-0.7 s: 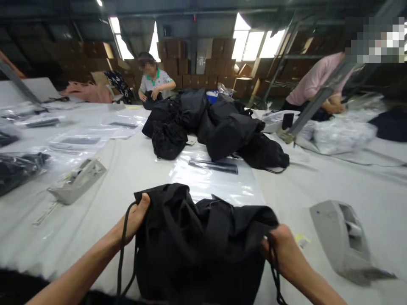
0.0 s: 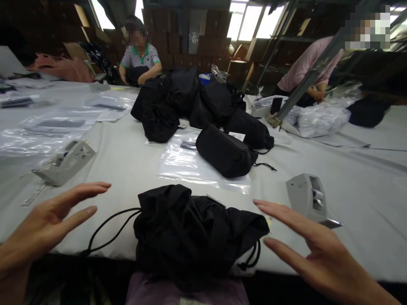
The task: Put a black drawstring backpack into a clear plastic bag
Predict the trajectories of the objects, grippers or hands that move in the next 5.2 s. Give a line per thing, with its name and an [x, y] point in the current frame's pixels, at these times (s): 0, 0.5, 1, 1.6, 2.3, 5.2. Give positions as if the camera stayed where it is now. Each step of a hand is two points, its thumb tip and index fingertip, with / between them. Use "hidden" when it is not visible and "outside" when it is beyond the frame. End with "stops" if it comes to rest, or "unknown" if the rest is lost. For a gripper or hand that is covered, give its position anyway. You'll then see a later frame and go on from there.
black drawstring backpack: [197, 237] [196, 237] [199, 226] [201, 223] [196, 224] [193, 234]
left hand: [107, 208]/[114, 193] [189, 202]/[193, 202] [188, 155]/[188, 161] [205, 154]/[202, 159] [200, 191]/[192, 196] [169, 203]/[162, 206]
right hand: [267, 235]/[256, 207] [225, 192]/[231, 209] [220, 199]/[210, 195] [215, 199]/[204, 197] [219, 187]/[212, 180] [246, 235]/[241, 239]

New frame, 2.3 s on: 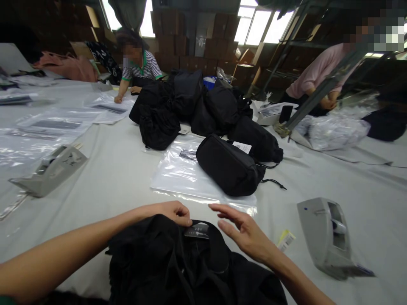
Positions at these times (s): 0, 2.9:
left hand: [194, 223]/[184, 227] [158, 231]/[151, 231]
right hand: [218, 223]/[210, 211] [250, 282]/[243, 283]

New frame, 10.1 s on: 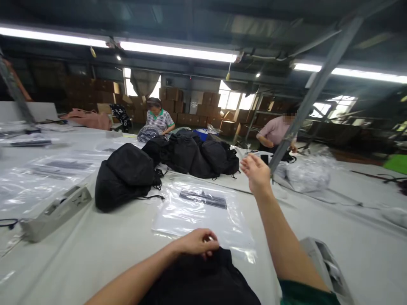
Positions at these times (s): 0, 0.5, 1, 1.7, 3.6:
black drawstring backpack: [200, 281] [199, 269] stops
right hand: [246, 154]/[247, 153] [322, 108]/[316, 103] [220, 228]/[219, 227] [213, 227]/[215, 231] [238, 217]/[242, 224]

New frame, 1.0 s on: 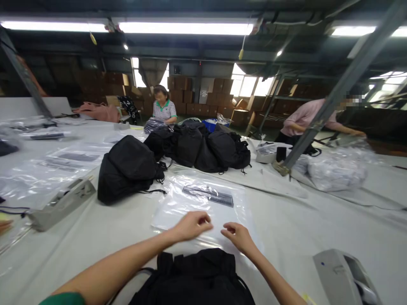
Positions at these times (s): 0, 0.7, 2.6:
left hand: [203, 221]/[201, 217] [191, 224]/[188, 220] [162, 223]/[155, 220]
right hand: [223, 231]/[223, 229] [217, 228]/[218, 232] [246, 221]/[250, 229]

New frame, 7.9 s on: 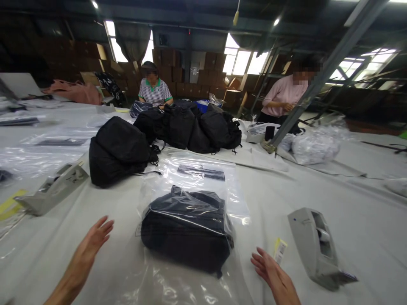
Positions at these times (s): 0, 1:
clear plastic bag: [186, 250] [189, 240]
left hand: [107, 220]/[113, 212] [153, 181]/[157, 186]
right hand: [260, 245]/[249, 241] [248, 211]/[240, 212]

